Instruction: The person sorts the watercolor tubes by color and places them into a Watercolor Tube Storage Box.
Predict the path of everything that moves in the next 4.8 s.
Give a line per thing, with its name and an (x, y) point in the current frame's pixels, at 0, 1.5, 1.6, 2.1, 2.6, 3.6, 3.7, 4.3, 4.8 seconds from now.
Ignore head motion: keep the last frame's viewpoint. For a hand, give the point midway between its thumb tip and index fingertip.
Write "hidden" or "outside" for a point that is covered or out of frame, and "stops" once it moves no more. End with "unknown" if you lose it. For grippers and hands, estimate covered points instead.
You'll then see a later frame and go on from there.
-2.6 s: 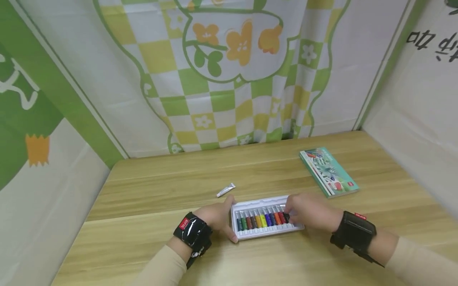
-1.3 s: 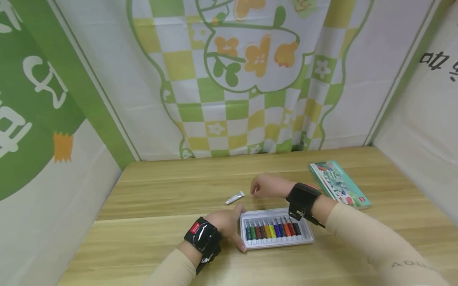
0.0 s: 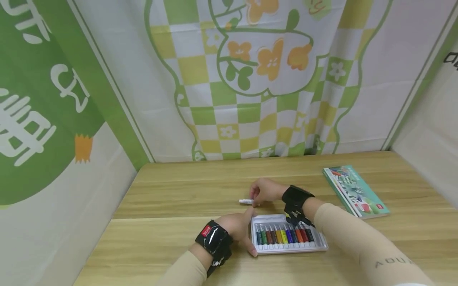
white watercolor tube: (248, 202) (316, 226) (316, 228) (318, 230) hidden hidden hidden hidden hidden
left hand: (250, 232) (252, 231) (252, 231) (252, 231) (252, 232) (248, 226) (248, 227) (258, 228) (263, 229)
right hand: (246, 201) (301, 211) (302, 216) (304, 224) (307, 232) (307, 228) (307, 228) (292, 226) (298, 226)

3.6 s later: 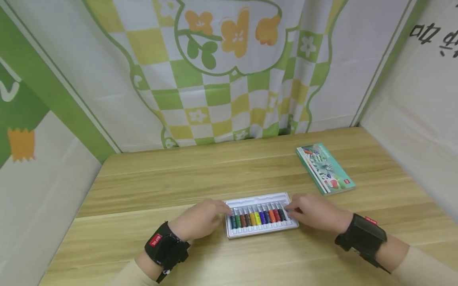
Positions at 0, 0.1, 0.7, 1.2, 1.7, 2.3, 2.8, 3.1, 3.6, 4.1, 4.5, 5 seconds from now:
white watercolor tube: hidden hidden hidden hidden hidden (289, 215) (289, 215) (289, 215) (289, 215) (287, 216) (274, 233) (244, 240)
white tray of watercolor tubes: (261, 215) (261, 215) (261, 215) (261, 215) (261, 215) (261, 215) (261, 215) (261, 215) (261, 215) (262, 215) (257, 214) (245, 214)
left hand: (221, 213) (220, 214) (231, 215) (236, 215) (241, 213) (251, 212) (253, 213) (246, 212) (230, 218) (228, 215) (225, 196) (217, 195)
right hand: (279, 210) (279, 210) (265, 210) (270, 210) (269, 209) (272, 207) (278, 204) (278, 206) (276, 203) (267, 195) (269, 207) (255, 218)

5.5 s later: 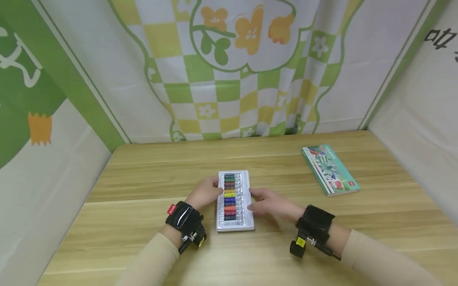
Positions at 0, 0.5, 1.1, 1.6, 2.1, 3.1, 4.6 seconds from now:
white watercolor tube: (231, 223) (229, 222) (229, 222) (229, 222) (229, 222) (215, 218) (217, 210)
teal illustrated watercolor box: (330, 169) (330, 169) (328, 171) (318, 173) (311, 177) (294, 175) (287, 173)
left hand: (219, 186) (218, 189) (215, 200) (215, 201) (215, 202) (208, 193) (214, 202)
right hand: (242, 198) (245, 191) (319, 175) (313, 180) (312, 172) (297, 173) (289, 170)

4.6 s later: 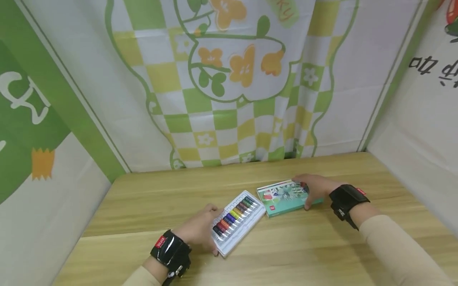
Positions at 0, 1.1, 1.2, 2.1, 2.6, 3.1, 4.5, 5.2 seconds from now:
white watercolor tube: (217, 238) (218, 234) (218, 235) (222, 231) (222, 227) (229, 227) hidden hidden
teal illustrated watercolor box: (288, 196) (279, 195) (278, 194) (278, 196) (282, 194) (271, 202) (258, 215) (258, 216)
left hand: (214, 229) (216, 226) (216, 225) (219, 223) (215, 223) (223, 225) (229, 218) (231, 228)
right hand: (290, 192) (282, 189) (282, 188) (280, 191) (289, 179) (279, 185) (268, 194) (267, 200)

